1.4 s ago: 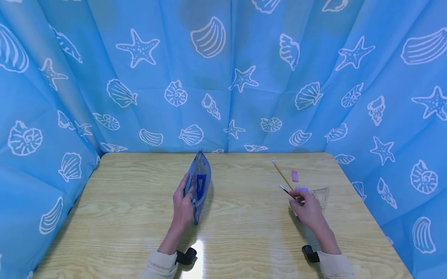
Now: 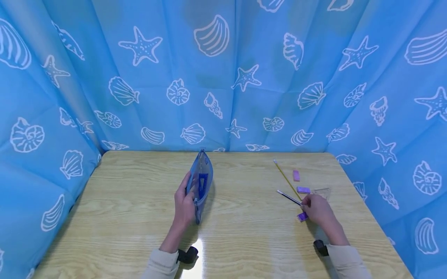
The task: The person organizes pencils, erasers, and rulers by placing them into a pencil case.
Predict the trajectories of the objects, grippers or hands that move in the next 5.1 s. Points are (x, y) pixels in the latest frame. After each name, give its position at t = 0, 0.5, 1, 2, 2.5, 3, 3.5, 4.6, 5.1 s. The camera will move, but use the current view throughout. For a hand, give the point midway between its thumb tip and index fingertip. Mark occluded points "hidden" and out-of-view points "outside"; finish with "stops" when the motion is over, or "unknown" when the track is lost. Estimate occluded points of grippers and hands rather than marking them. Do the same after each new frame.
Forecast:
dark blue pencil: (302, 205) (307, 207) (308, 206) (291, 194) (280, 195) (264, 193) (243, 175) (219, 157) (213, 163)
right hand: (304, 203) (307, 202) (306, 197) (292, 183) (281, 186) (266, 183) (246, 166) (225, 145) (220, 150)

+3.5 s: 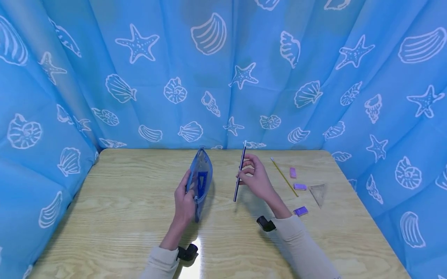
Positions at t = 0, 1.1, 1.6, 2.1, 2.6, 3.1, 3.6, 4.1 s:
dark blue pencil: (240, 172) (216, 155) (212, 160) (205, 168) (204, 168) (205, 169) stops
right hand: (243, 163) (222, 143) (217, 148) (210, 155) (208, 157) stops

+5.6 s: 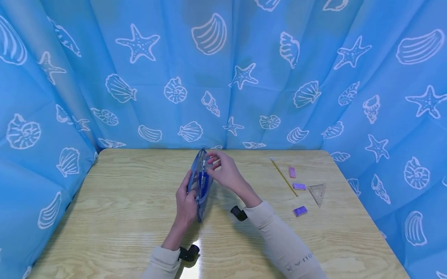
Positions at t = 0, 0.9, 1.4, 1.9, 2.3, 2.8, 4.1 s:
yellow pencil: (284, 177) (284, 177) (284, 177) (284, 177) (285, 176) (285, 177) (275, 180)
right hand: (212, 161) (256, 177) (272, 173) (278, 171) (283, 171) (281, 173) (272, 168)

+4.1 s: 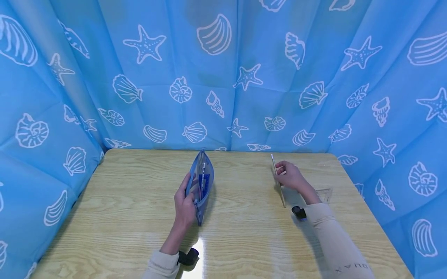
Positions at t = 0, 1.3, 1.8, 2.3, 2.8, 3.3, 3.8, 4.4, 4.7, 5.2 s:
yellow pencil: (278, 181) (264, 183) (251, 179) (237, 165) (226, 161) (220, 163) (206, 171) (200, 174) stops
right hand: (276, 170) (267, 170) (257, 169) (245, 156) (235, 151) (228, 152) (213, 162) (207, 165) stops

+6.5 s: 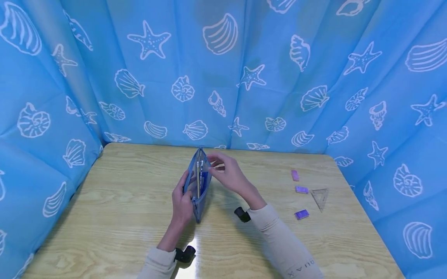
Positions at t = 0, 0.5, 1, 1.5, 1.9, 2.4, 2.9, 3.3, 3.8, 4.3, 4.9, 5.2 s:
purple eraser: (302, 215) (302, 215) (302, 215) (302, 215) (303, 215) (302, 215) (301, 215) (299, 212) (290, 206) (277, 206) (264, 202) (261, 200)
right hand: (212, 162) (242, 181) (281, 197) (298, 208) (302, 212) (302, 214) (300, 215) (298, 211) (289, 205) (277, 203) (265, 200) (261, 199)

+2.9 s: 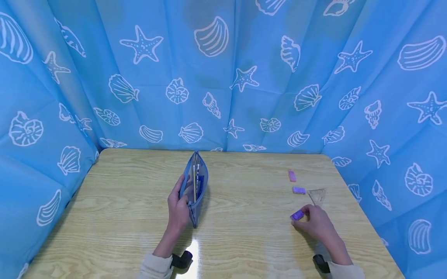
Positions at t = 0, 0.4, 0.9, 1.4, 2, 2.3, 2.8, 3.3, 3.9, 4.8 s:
purple eraser: (298, 215) (296, 212) (286, 206) (273, 207) (260, 203) (257, 201) (243, 193) (229, 187) (216, 182) (203, 179)
right hand: (297, 215) (295, 211) (287, 205) (274, 204) (261, 201) (258, 200) (245, 193) (233, 187) (220, 182) (206, 178)

